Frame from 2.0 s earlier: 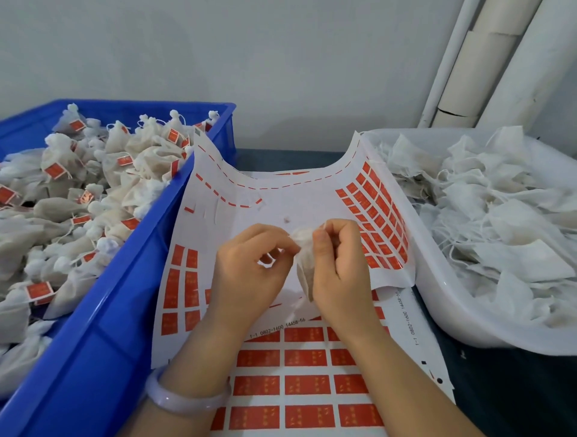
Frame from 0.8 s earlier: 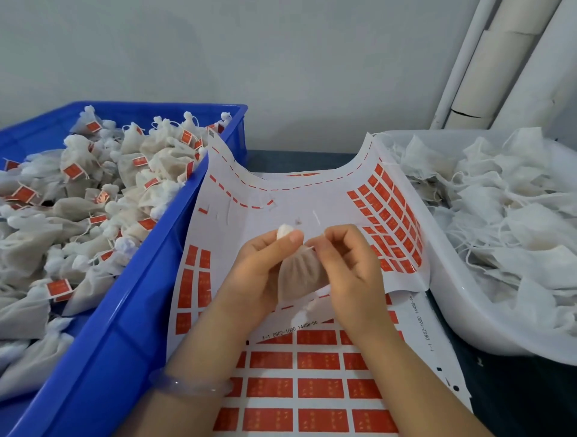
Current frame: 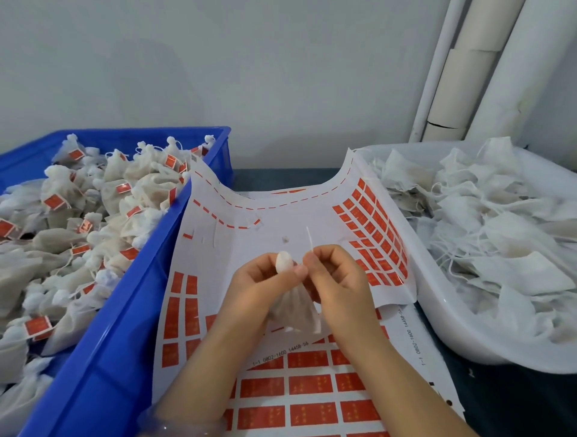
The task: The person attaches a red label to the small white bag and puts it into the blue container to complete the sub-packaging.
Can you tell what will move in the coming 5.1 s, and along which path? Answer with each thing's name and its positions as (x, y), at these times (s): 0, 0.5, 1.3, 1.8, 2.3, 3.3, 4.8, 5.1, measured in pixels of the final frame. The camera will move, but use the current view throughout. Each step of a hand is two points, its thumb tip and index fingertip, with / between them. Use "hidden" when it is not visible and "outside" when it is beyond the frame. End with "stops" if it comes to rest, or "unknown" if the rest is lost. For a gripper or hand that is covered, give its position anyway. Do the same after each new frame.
small white drawstring bag: (294, 302) (289, 303) (292, 300) (282, 302) (292, 305) (295, 301) (285, 310) (294, 303)
left hand: (307, 272)/(306, 274) (309, 271)/(303, 276) (294, 269)/(307, 254) (286, 262)/(294, 278) (287, 269)/(301, 269) (290, 262)/(304, 266) (285, 263)/(298, 277) (288, 261)/(302, 272)
right hand: (302, 253)/(299, 258) (296, 257)/(293, 261) (293, 269)/(283, 262) (284, 280)/(301, 273) (292, 275)/(313, 266) (298, 262)/(311, 258) (287, 274)/(284, 261) (292, 267)/(291, 259)

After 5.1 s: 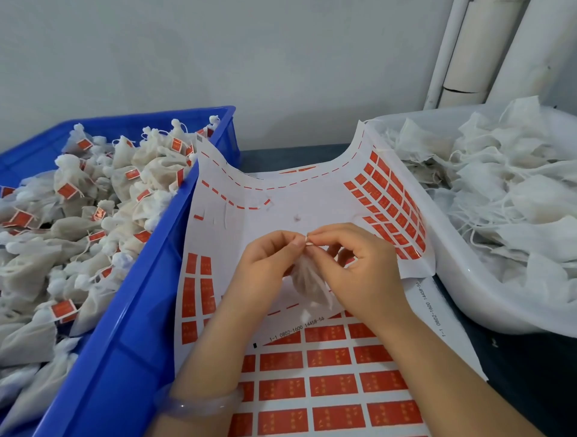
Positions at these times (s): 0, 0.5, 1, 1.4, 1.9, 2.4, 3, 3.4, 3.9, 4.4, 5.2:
small white drawstring bag: (308, 279) (305, 283) (316, 283) (313, 277) (319, 278) (317, 283) (316, 284) (311, 286) (313, 284) (319, 286) (318, 288)
left hand: (301, 238)/(315, 248) (297, 238)/(308, 251) (319, 244)/(316, 242) (320, 238)/(320, 237) (318, 251)/(320, 241) (308, 285)/(320, 264) (311, 286)/(319, 264) (324, 288)/(317, 264) (293, 274)/(307, 267) (304, 267)/(310, 266) (305, 261)/(316, 272)
right hand: (305, 244)/(304, 236) (329, 235)/(328, 236) (315, 236)/(318, 232) (323, 235)/(320, 232) (322, 236)/(326, 229) (315, 242)/(319, 224) (312, 244)/(313, 224) (307, 249)/(307, 225) (312, 249)/(310, 226) (317, 242)/(316, 219) (331, 228)/(334, 210)

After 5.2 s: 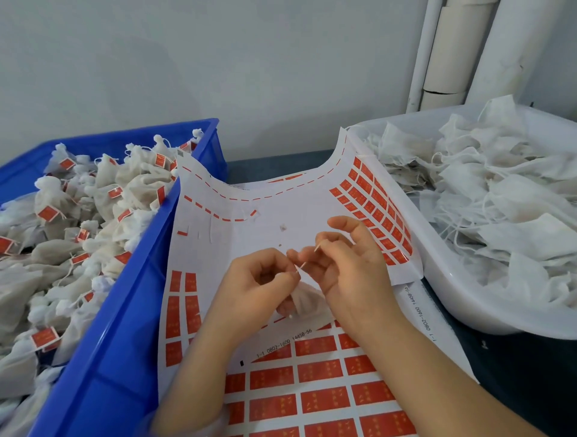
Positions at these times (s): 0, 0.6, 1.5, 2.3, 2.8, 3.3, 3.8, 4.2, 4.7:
small white drawstring bag: (306, 300) (307, 311) (313, 315) (309, 312) (277, 284) (216, 284) (261, 287) (261, 288) (254, 287)
curled white sheet of red labels: (283, 241) (283, 241) (283, 241) (283, 241) (283, 241) (283, 241) (269, 250) stops
left hand: (292, 273)/(302, 284) (308, 276)/(309, 292) (306, 280)/(315, 295) (303, 278)/(309, 291) (258, 260)/(263, 275) (207, 246)/(204, 263) (245, 251)/(251, 265) (237, 255)/(246, 266) (234, 256)/(246, 261)
right hand: (316, 238)/(318, 220) (325, 233)/(335, 222) (323, 230)/(330, 224) (319, 231)/(332, 222) (348, 218)/(349, 208) (294, 255)/(285, 228) (281, 300)/(274, 270) (278, 302)/(275, 285) (280, 304)/(275, 287)

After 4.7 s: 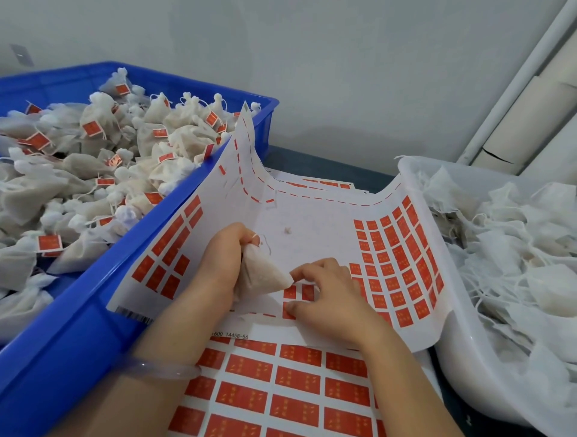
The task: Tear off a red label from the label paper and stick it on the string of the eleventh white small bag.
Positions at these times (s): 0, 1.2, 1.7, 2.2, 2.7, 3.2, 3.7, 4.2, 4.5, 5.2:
small white drawstring bag: (260, 273) (263, 276) (265, 277) (262, 274) (260, 274) (261, 273) (287, 265) (301, 315) (301, 315) (296, 297)
small red label: (289, 302) (289, 302) (289, 302) (290, 302) (290, 304) (300, 287) (339, 248) (336, 251) (348, 251) (343, 251)
left hand: (251, 236)/(263, 245) (253, 239)/(261, 249) (254, 239)/(262, 249) (250, 235)/(257, 245) (248, 234)/(258, 241) (251, 236)/(258, 246) (286, 232)/(299, 244) (284, 247)/(307, 248) (331, 368)/(349, 314) (324, 267)/(305, 260)
right hand: (278, 299)/(281, 281) (279, 301)/(281, 281) (280, 299)/(277, 264) (287, 289)/(281, 281) (295, 290)/(291, 291) (304, 277)/(308, 277) (344, 244)/(357, 233) (342, 248)/(336, 246) (352, 249)/(348, 247) (348, 249)/(344, 248)

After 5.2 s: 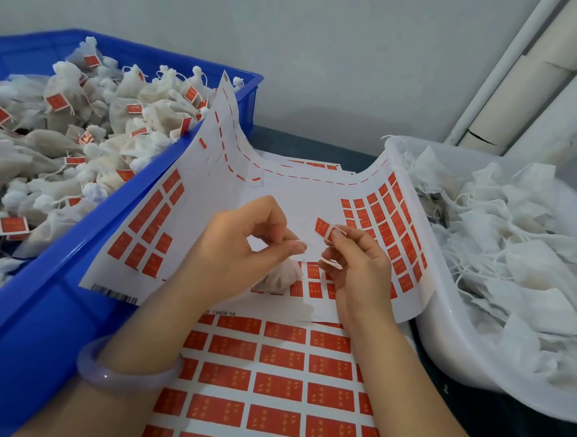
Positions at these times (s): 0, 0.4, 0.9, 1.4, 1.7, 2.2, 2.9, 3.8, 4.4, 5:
small white drawstring bag: (279, 276) (277, 277) (279, 274) (288, 289) (293, 296) (293, 297) (292, 298) (292, 289) (292, 292) (292, 299)
small red label: (328, 231) (330, 230) (329, 231) (308, 240) (305, 241) (308, 241) (304, 242) (301, 239) (305, 237) (305, 245)
left hand: (307, 244)/(288, 238) (283, 238)/(298, 239) (280, 238)/(285, 227) (308, 258)/(319, 215) (312, 270)/(330, 215) (311, 271)/(330, 217) (308, 271)/(329, 218) (299, 235)/(305, 238) (303, 239)/(310, 235) (306, 247)/(316, 242)
right hand: (333, 229)/(329, 228) (334, 228)/(329, 228) (333, 228)/(330, 228) (310, 235)/(307, 235) (306, 236)/(304, 233) (305, 233)/(307, 231) (299, 235)/(304, 229) (313, 235)/(295, 235) (320, 234)/(297, 220) (321, 230)/(314, 226)

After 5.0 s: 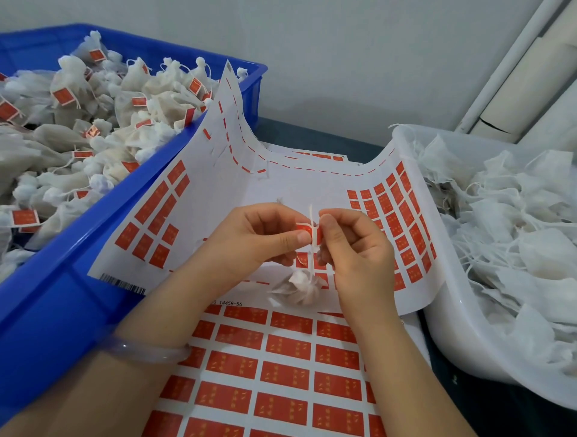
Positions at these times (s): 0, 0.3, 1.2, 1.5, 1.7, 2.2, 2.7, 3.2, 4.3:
small red label: (310, 234) (311, 234) (309, 239) (309, 239) (303, 229) (305, 231) (306, 231) (306, 232) (294, 219)
left hand: (312, 236)/(322, 231) (309, 233)/(320, 220) (314, 239)/(323, 227) (315, 239)/(317, 229) (307, 227)/(311, 213) (308, 229)/(307, 222) (307, 228)/(305, 223) (309, 229)/(309, 225) (295, 221)/(301, 223)
right hand: (327, 218)/(320, 215) (325, 216)/(321, 212) (316, 221)/(314, 217) (317, 224)/(315, 217) (336, 214)/(314, 219) (310, 221)/(306, 223) (307, 226)/(306, 223) (307, 226)/(307, 226) (291, 235)/(294, 235)

